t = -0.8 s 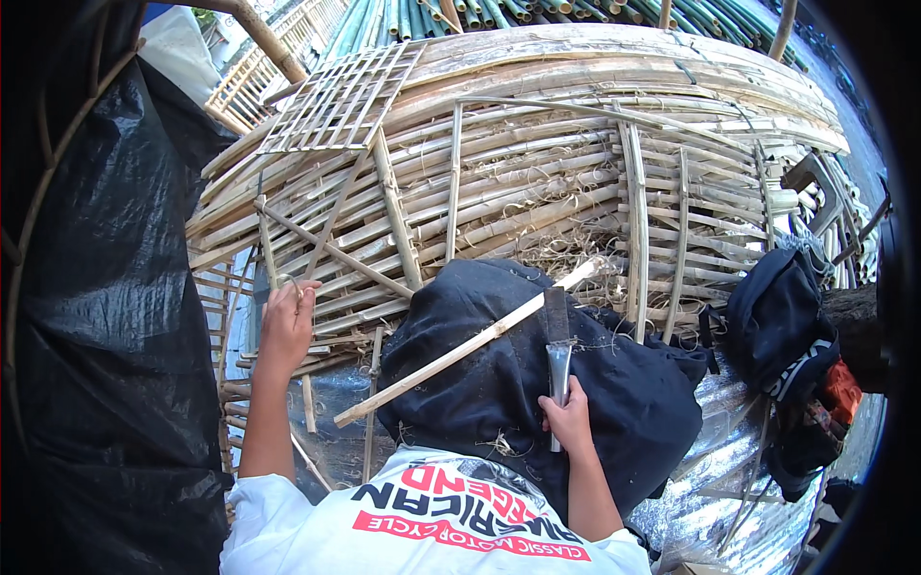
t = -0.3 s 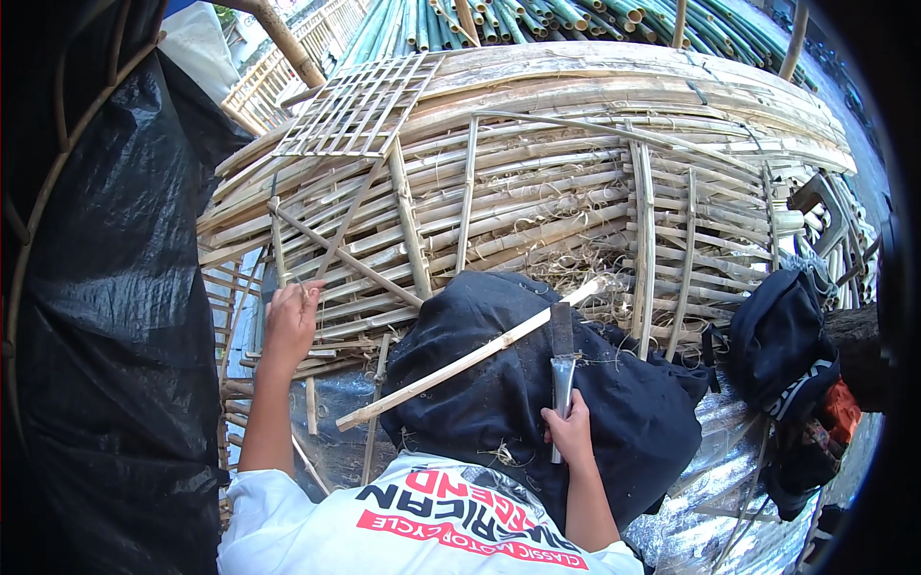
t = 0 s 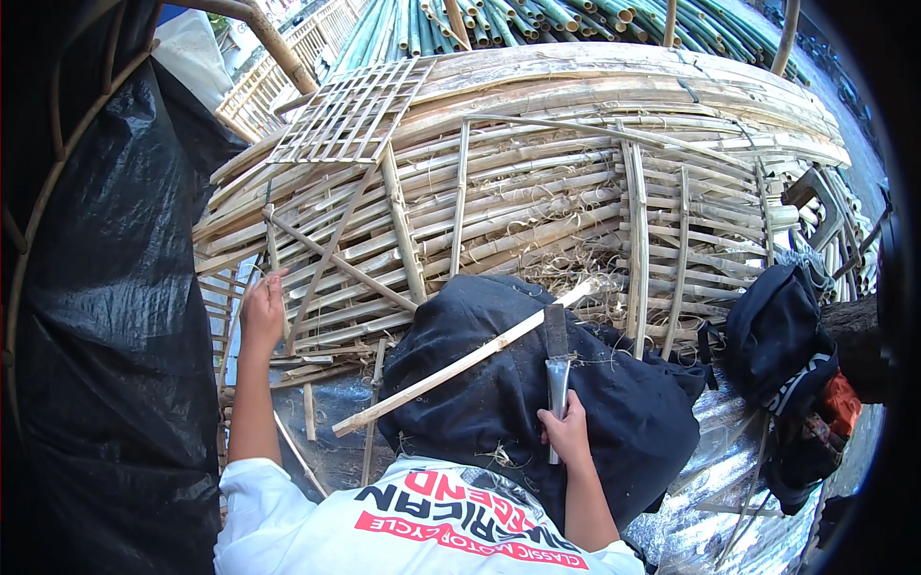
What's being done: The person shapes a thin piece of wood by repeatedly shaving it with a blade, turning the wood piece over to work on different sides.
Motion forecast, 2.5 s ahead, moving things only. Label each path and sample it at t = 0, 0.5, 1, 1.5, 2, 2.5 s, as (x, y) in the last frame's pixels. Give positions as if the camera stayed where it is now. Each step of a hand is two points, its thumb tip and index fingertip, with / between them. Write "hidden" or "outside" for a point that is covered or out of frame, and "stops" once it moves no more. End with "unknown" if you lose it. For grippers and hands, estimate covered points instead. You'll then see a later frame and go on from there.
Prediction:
long thin bamboo strip: (466, 362) (466, 362) (466, 362) (501, 344) (506, 338) (494, 303)
metal-handled knife: (557, 375) (561, 378) (565, 379) (589, 367) (638, 351) (585, 368)
left hand: (274, 282)/(285, 278) (282, 303)/(288, 309) (387, 370)/(377, 362) (426, 425)/(419, 425) (427, 406)/(405, 404) (430, 378)/(414, 409)
right hand: (540, 412)/(551, 405) (543, 412)/(555, 403) (545, 414)/(557, 407) (561, 396)/(573, 394) (607, 375)/(616, 375) (561, 402)/(573, 396)

